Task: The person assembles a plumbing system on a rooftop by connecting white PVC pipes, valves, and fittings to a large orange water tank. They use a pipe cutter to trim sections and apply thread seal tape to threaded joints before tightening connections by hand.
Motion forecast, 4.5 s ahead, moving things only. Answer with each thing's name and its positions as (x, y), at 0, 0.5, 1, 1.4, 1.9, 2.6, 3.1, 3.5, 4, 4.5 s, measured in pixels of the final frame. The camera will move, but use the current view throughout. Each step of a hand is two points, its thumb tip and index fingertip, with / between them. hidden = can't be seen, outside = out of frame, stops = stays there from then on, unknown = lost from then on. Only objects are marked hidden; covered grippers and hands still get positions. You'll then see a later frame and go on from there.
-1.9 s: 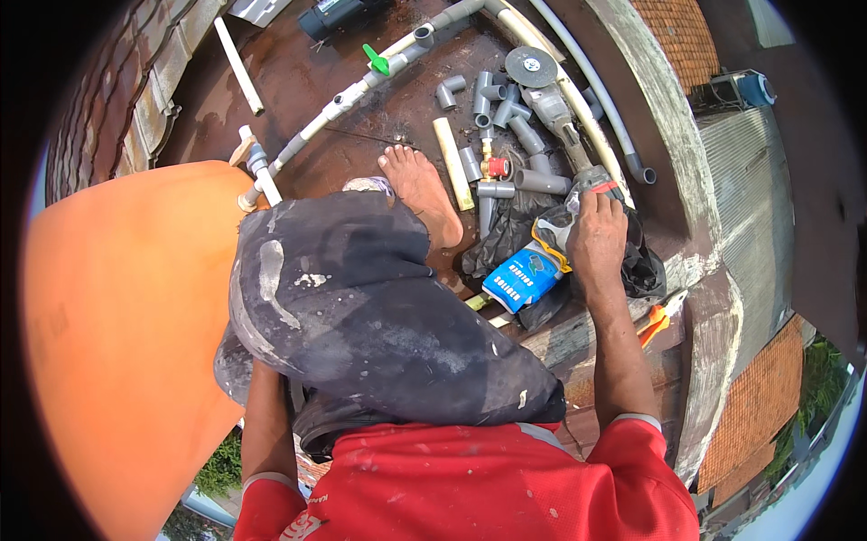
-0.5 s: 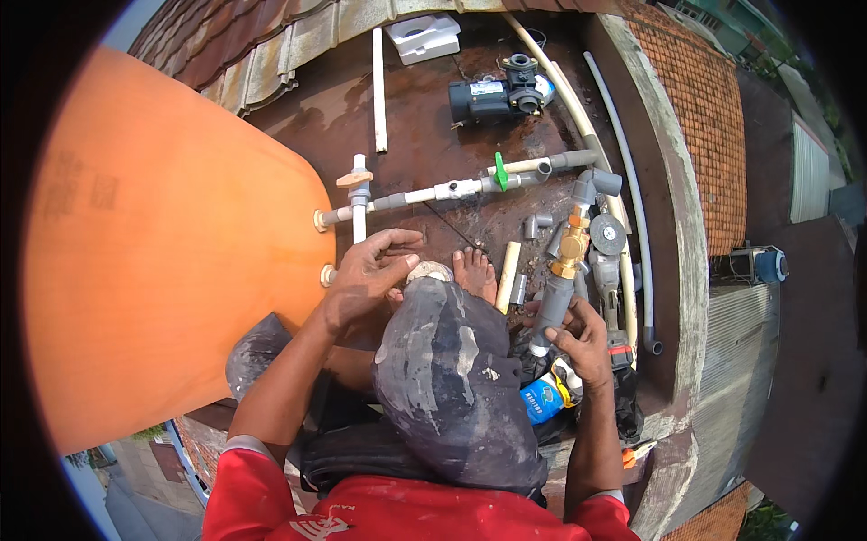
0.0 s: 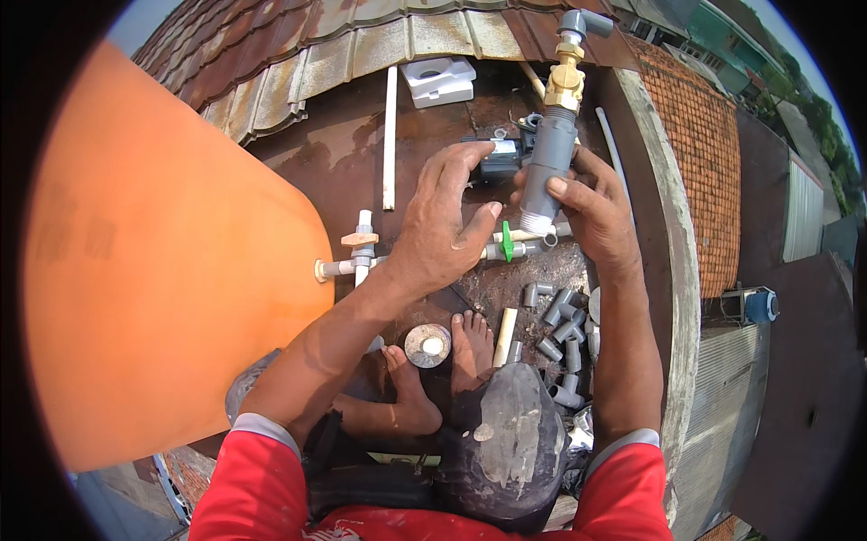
grey pipe assembly with brass valve and red cap: (558, 119) (451, 204) (300, 255) (259, 274) (222, 279) (207, 307) (203, 339) (222, 346) (220, 367) (382, 347)
white thread seal tape spool: hidden hidden hidden hidden hidden hidden (510, 446) (512, 439) (514, 431) (582, 387)
blue and white box: (532, 461) (532, 461) (532, 461) (532, 461) (527, 470) (538, 452) (583, 431) (566, 449) stops
black plastic bag: (576, 460) (576, 460) (576, 460) (587, 475) (533, 420) (533, 420) (551, 425) (543, 420) stops
left hand: (497, 204)/(505, 159) (503, 272)/(528, 176) (342, 196)/(375, 164) (270, 203)/(321, 186) (211, 214)/(264, 188) (182, 238)/(232, 216) (178, 276)/(221, 254) (200, 294)/(242, 269) (191, 320)/(234, 291) (414, 437)/(397, 326)
right hand: (552, 180)/(536, 151) (618, 266)/(585, 274) (613, 426)/(614, 425) (592, 455)/(608, 444) (539, 468)/(539, 459) (526, 462)/(532, 439) (569, 436)/(572, 425) (498, 436)/(496, 434) (520, 430)/(524, 428) (598, 369)/(599, 368)

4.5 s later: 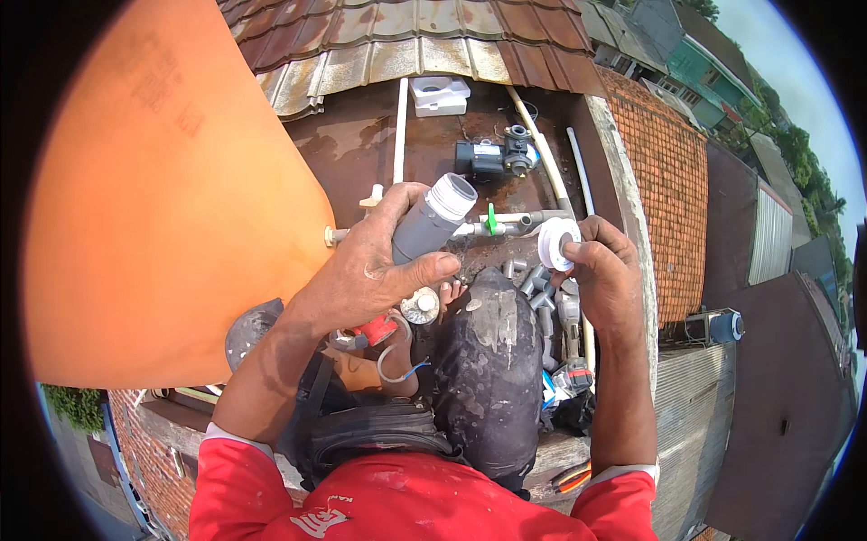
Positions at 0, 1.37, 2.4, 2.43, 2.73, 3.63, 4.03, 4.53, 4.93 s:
grey pipe assembly with brass valve and red cap: (415, 241) (374, 187) (319, 279) (319, 279) (319, 282) (306, 277) (317, 275) (350, 237) (347, 247)
white thread seal tape spool: (558, 245) (406, 230) (345, 162) (342, 163) (336, 153) (349, 177) (346, 193) (351, 196) (378, 171)
left hand: (455, 261)/(440, 206) (390, 195)/(377, 179) (281, 217)/(341, 178) (282, 218)/(344, 179) (285, 219)/(350, 195) (261, 219)/(306, 168) (298, 231)/(314, 174) (367, 252)/(373, 195) (362, 265)/(368, 205)
right hand: (567, 248)/(567, 251) (418, 215)/(414, 227) (348, 177)/(358, 160) (347, 180)/(357, 161) (343, 172)/(348, 149) (345, 189)/(365, 176) (354, 198)/(366, 198) (354, 172)/(347, 186) (400, 166)/(388, 165)

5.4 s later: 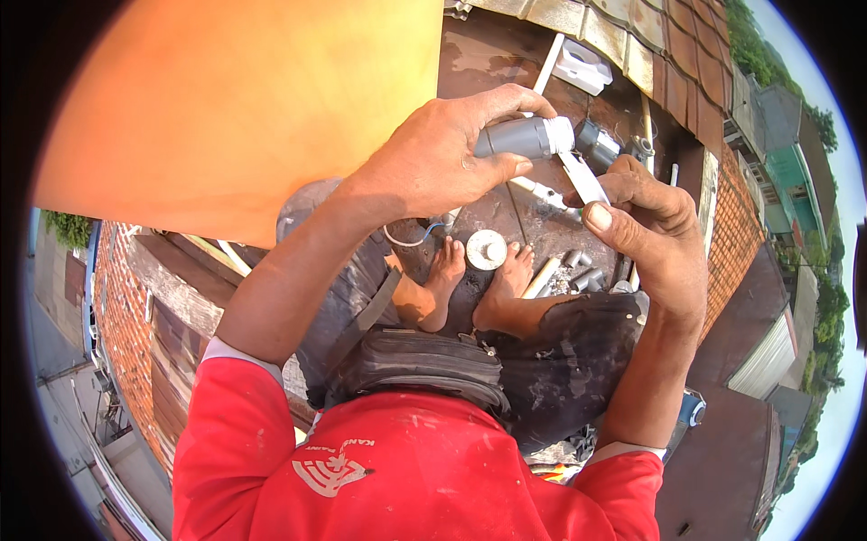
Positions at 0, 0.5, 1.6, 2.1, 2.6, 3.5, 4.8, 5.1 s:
grey pipe assembly with brass valve and red cap: (501, 141) (529, 174) (409, 151) (520, 142) (524, 148) (549, 254) (505, 206) (479, 173)
white thread seal tape spool: (585, 183) (600, 137) (571, 260) (611, 259) (513, 295) hidden hidden hidden
blue and white box: hidden hidden hidden hidden hidden hidden (597, 404) (547, 380)
left hand: (516, 167)/(545, 120) (537, 201)/(559, 145) (549, 194)/(549, 147) (539, 166)/(527, 128) (557, 160)/(552, 129) (566, 114)/(612, 157) (578, 77)/(576, 89) (532, 80)/(543, 78)
right hand: (583, 213)/(577, 191) (625, 139)/(591, 136) (554, 287)/(554, 265) (600, 298)/(597, 263) (517, 298)/(531, 278) (547, 288)/(513, 260) (616, 383)/(618, 372) (530, 397)/(547, 383)

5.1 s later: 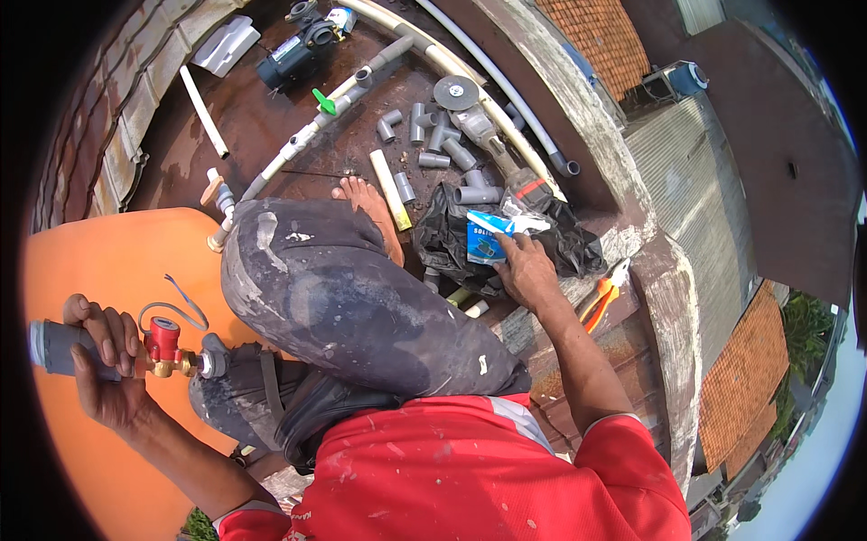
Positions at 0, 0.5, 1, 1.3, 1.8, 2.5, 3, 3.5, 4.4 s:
grey pipe assembly with brass valve and red cap: (138, 354) (143, 328) (142, 330) (140, 334) (147, 337) (146, 319) (124, 264) (142, 231) (200, 309)
white thread seal tape spool: hidden hidden hidden hidden hidden (196, 239) (152, 222) (180, 195) (207, 186)
yellow tape cover ring: hidden hidden hidden (454, 247) (411, 237) (221, 202) (163, 207) (207, 181) (303, 283)
blue and white box: (488, 238) (468, 224) (428, 161) stops
black plastic bag: (454, 241) (454, 241) (456, 231) (460, 220) (458, 226) (569, 287) stops
left hand: (78, 348)/(84, 299) (88, 304)/(102, 264) (97, 307)/(108, 271) (101, 310)/(111, 275) (121, 311)/(127, 283) (156, 280)/(153, 242) (140, 222)/(134, 216) (177, 193)/(154, 189) (240, 316)/(213, 255)
right hand: (496, 266)/(495, 238) (467, 235)/(492, 215) (462, 272)/(464, 246) (471, 245)/(475, 227) (452, 257)/(451, 249) (198, 219)/(216, 163) (147, 227)/(166, 181) (165, 184)/(169, 155) (238, 188)/(218, 119)

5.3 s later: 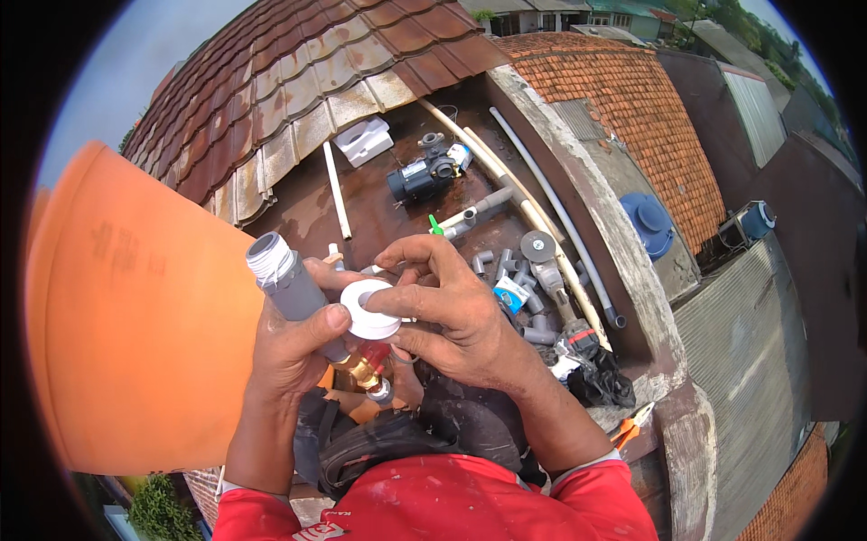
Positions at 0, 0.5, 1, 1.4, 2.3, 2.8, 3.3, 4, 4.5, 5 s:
grey pipe assembly with brass valve and red cap: (312, 318) (313, 277) (313, 279) (346, 324) (329, 284) (344, 307) (321, 283) (338, 310) (331, 296) (317, 296)
white thread seal tape spool: (370, 308) (379, 293) (404, 293) (376, 215) (366, 293) (378, 227) (399, 258) (334, 218) (357, 304) (377, 275)
left hand: (345, 310)/(348, 277) (357, 268)/(338, 259) (351, 270)/(340, 261) (315, 284)/(368, 239) (344, 285)/(344, 238) (368, 314)/(360, 258) (337, 286)/(328, 241) (358, 317)/(346, 263) (346, 305)/(335, 255) (338, 306)/(316, 256)
right hand: (384, 337)/(372, 300) (398, 321)/(384, 295) (410, 299)/(412, 298) (376, 231)/(384, 223) (366, 321)/(372, 289) (383, 213)/(378, 231) (404, 291)/(401, 273) (343, 208)/(335, 228) (361, 335)/(361, 303) (381, 283)/(384, 281)

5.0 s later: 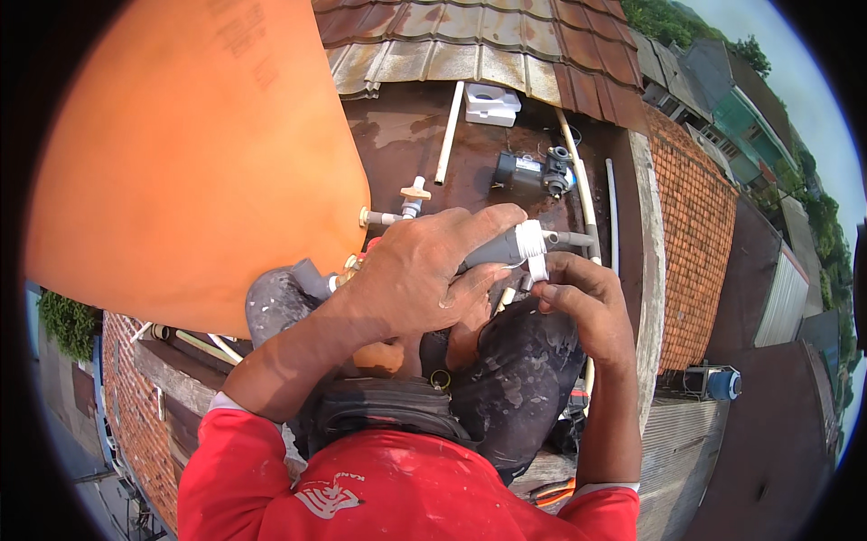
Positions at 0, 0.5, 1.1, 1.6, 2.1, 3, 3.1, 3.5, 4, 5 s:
grey pipe assembly with brass valve and red cap: (485, 252) (489, 272) (470, 251) (489, 287) (480, 257) (498, 273) (493, 271) (472, 272) (464, 251) (478, 251)
white thread seal tape spool: (538, 268) (527, 202) (512, 344) (535, 222) (527, 312) (536, 247) (530, 253) (529, 265) (516, 276) (532, 309)
left hand: (499, 275)/(517, 216) (522, 303)/(488, 257) (493, 279)/(455, 239) (479, 305)/(482, 259) (458, 267)/(468, 238) (471, 279)/(485, 252) (469, 277)/(481, 250) (468, 277)/(478, 248) (456, 267)/(484, 224) (471, 265)/(484, 237)
right hand: (544, 280)/(534, 275) (537, 191)/(516, 216) (509, 386)/(520, 363) (538, 227)/(519, 218) (521, 339)/(518, 315) (549, 277)/(529, 265) (539, 290)/(524, 277) (527, 286)/(519, 271) (522, 289)/(507, 280) (530, 324)/(522, 302)

